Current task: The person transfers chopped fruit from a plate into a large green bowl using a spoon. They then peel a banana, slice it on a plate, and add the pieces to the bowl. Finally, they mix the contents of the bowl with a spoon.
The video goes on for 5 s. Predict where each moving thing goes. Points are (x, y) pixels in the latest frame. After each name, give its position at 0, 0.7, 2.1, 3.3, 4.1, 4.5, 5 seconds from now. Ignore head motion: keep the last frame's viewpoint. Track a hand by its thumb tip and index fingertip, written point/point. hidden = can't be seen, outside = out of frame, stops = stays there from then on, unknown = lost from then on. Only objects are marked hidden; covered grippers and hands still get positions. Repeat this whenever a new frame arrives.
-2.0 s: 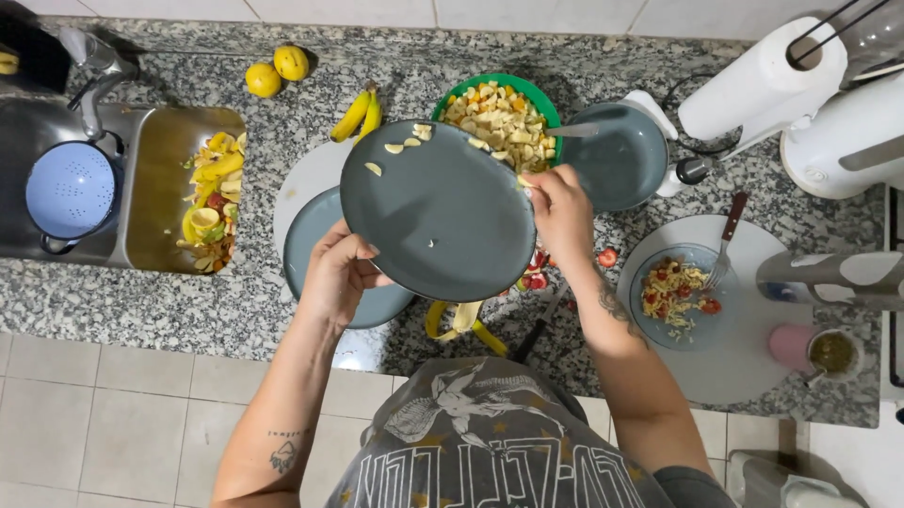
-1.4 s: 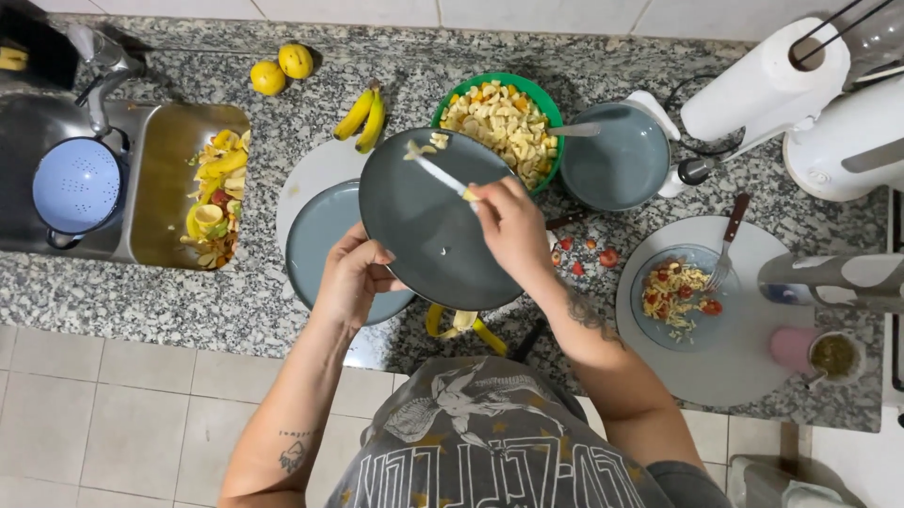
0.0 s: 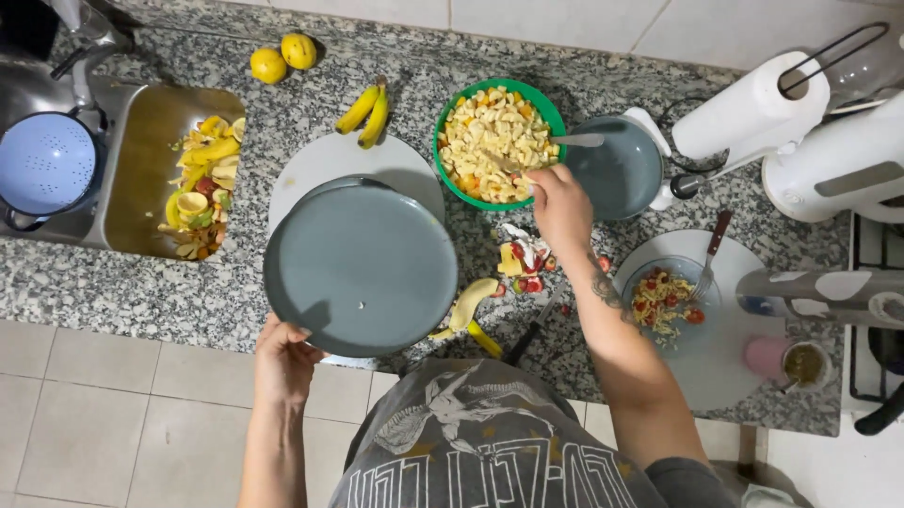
large gray plate: (362, 271) (339, 268) (343, 251) stops
knife with a cream handle: (517, 169) (517, 163) (502, 174) (454, 263) (383, 257) stops
metal spoon: (572, 140) (572, 140) (572, 140) (572, 140) (545, 127) (535, 123) (512, 113)
left hand: (306, 333)/(302, 313) (302, 334)/(295, 320) (274, 315)/(299, 336) (231, 304)/(290, 258) (360, 284)/(407, 269) (387, 272)/(418, 262) (380, 281)/(411, 269)
right hand: (534, 188)/(527, 178) (530, 185)/(524, 174) (517, 199)/(510, 188) (457, 279)/(437, 262) (554, 138)/(557, 133) (546, 136)/(545, 144) (549, 116)/(545, 118)

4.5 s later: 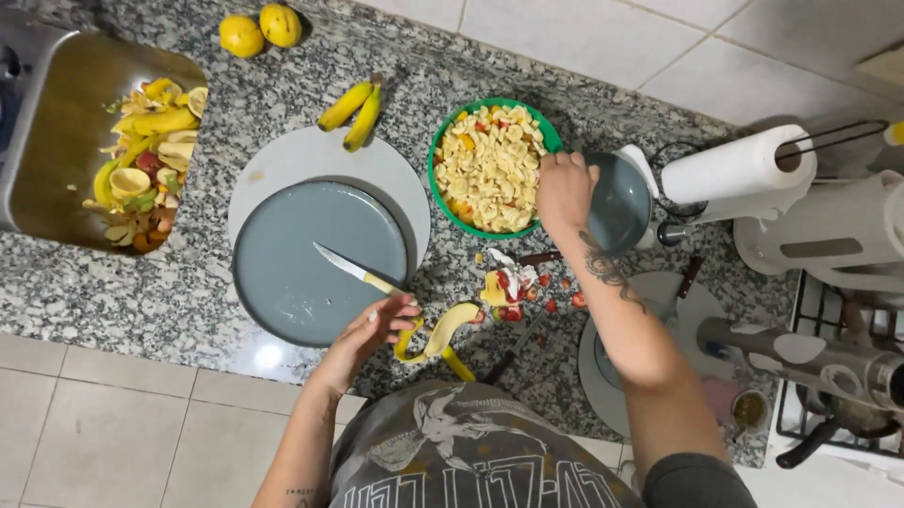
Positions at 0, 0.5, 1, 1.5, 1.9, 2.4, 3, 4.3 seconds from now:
metal spoon: (540, 152) (523, 147) (529, 135) (541, 169) (492, 125) (528, 138) (517, 184) (538, 167)
left hand: (377, 310)/(408, 295) (369, 320)/(401, 303) (350, 335)/(377, 316) (357, 348)/(384, 327) (338, 360)/(366, 335) (333, 367)/(360, 342) (315, 384)/(346, 358) (323, 371)/(351, 347)
right hand: (550, 169)/(547, 177) (565, 158)/(560, 160) (547, 154)/(543, 145) (568, 180)/(561, 177) (517, 127)/(496, 115) (570, 147)/(544, 145) (560, 198)/(548, 192) (552, 170)/(540, 165)

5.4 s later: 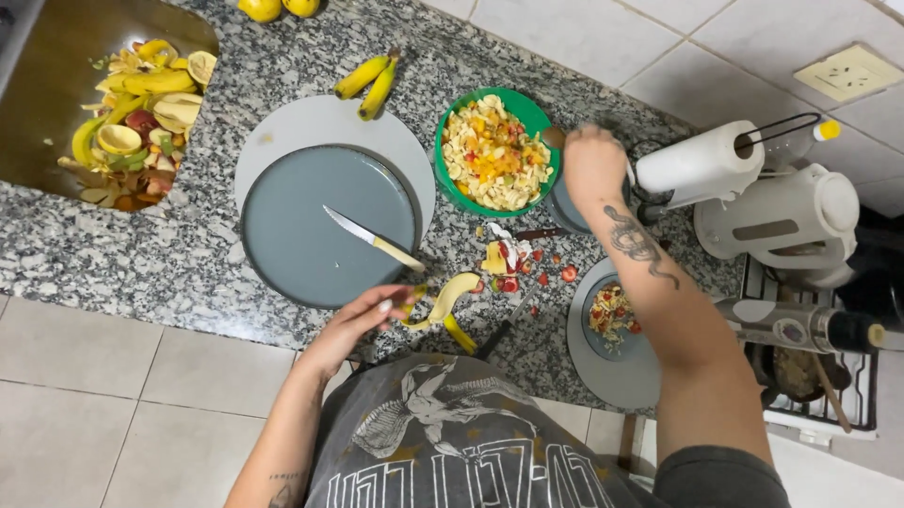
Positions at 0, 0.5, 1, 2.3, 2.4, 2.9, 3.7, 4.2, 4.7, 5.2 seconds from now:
metal spoon: (555, 138) (546, 165) (542, 154) (520, 160) (521, 152) (530, 97) (533, 115) (531, 146) (542, 147) (529, 158)
left hand: (387, 301)/(405, 287) (436, 155)/(437, 138) (442, 148)/(436, 137) (437, 152)/(424, 136) (434, 152)/(422, 134) (446, 177)/(423, 156) (446, 185)/(422, 165) (457, 189)/(429, 171) (458, 190)/(427, 173) (430, 170)/(418, 165)
right hand: (578, 147)/(578, 148) (554, 171)/(552, 172) (546, 158)/(540, 155) (544, 163)/(540, 167) (535, 153)/(530, 156) (556, 118)/(548, 108) (548, 130)/(544, 129) (537, 151)/(532, 149) (554, 150)/(548, 141) (569, 167)/(560, 170)

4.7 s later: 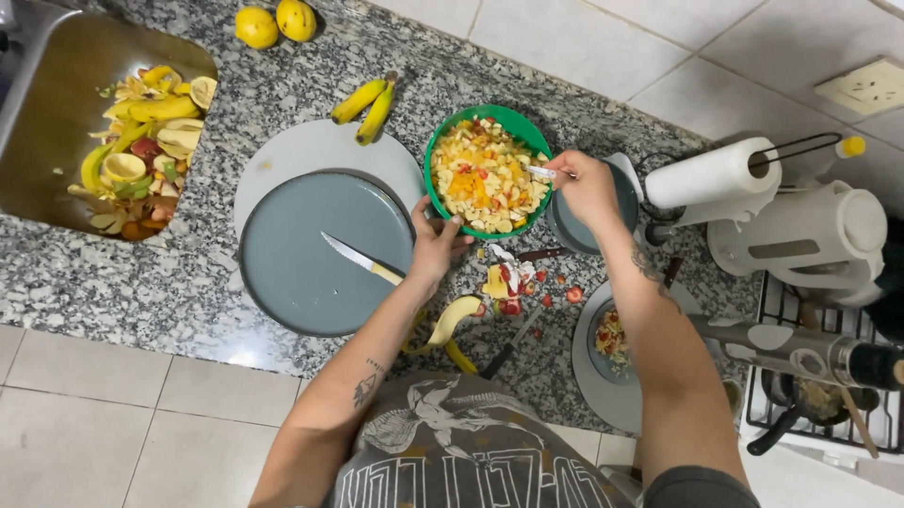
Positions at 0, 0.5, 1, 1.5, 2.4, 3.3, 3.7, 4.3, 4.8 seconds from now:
metal spoon: (542, 172) (528, 185) (535, 184) (533, 132) (533, 184) (528, 187) (549, 199) (531, 163) (542, 173)
left hand: (456, 217)/(425, 198) (428, 195)/(417, 189) (438, 173)/(431, 149) (442, 206)/(421, 185) (444, 214)/(422, 194) (439, 209)/(420, 197) (431, 181)/(423, 162) (433, 196)/(420, 178) (446, 218)/(424, 199)
right hand: (554, 175)/(548, 166) (569, 195)/(560, 198) (550, 193)/(545, 191) (578, 146)/(568, 145) (536, 185)/(532, 183) (562, 201)/(551, 199) (576, 208)/(571, 209) (572, 165)/(566, 170) (557, 189)/(556, 179)

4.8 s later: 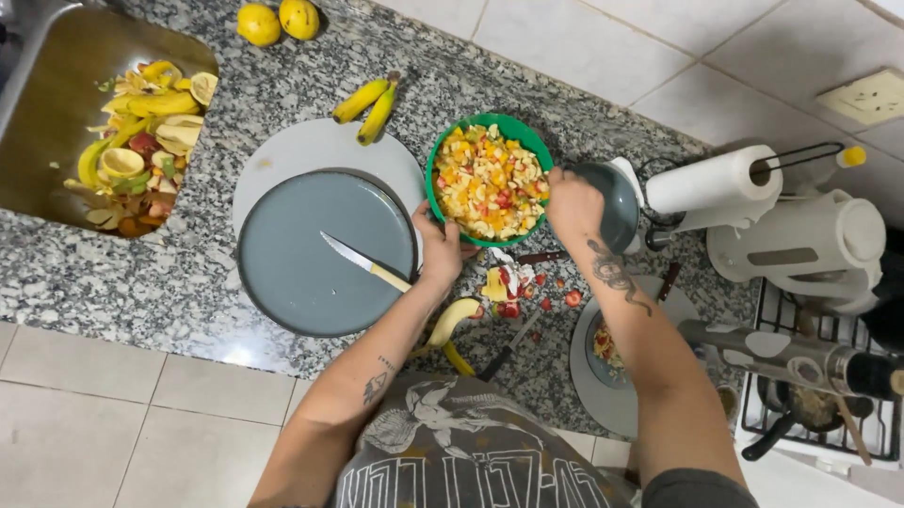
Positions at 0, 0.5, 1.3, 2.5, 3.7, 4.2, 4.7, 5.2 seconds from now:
metal spoon: (544, 176) (538, 190) (538, 187) (531, 134) (540, 198) (550, 158) (541, 152) (525, 191)
left hand: (447, 221)/(425, 202) (448, 221)/(427, 204) (443, 216)/(425, 203) (431, 191)/(420, 163) (464, 232)/(429, 211) (437, 214)/(416, 196) (439, 203)/(424, 182) (450, 228)/(426, 204)
right hand: (559, 193)/(557, 182) (543, 191)/(539, 188) (577, 201)/(571, 201) (571, 134)/(566, 141) (548, 205)/(546, 199) (586, 190)/(579, 180) (565, 182)/(561, 172) (529, 200)/(528, 197)

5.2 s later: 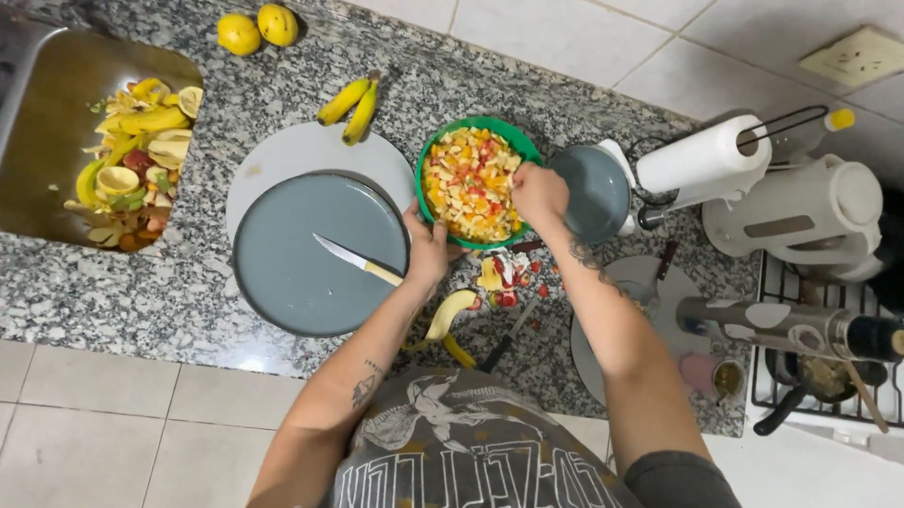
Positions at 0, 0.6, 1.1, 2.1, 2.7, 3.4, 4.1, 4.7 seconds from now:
metal spoon: (513, 179) (531, 178) (524, 183) (526, 173) (530, 195) (522, 191) (513, 186) (511, 187)
left hand: (437, 219)/(413, 198) (438, 208)/(413, 189) (440, 210)/(416, 190) (439, 208)/(415, 188) (447, 222)/(419, 206) (398, 286)/(377, 253) (297, 399)/(290, 382) (313, 399)/(311, 382)
right hand: (518, 188)/(517, 186) (537, 179)/(531, 173) (563, 204)/(556, 203) (563, 192)/(556, 194) (530, 196)/(536, 195) (535, 200)/(526, 190) (548, 209)/(540, 204) (545, 205)/(538, 194)

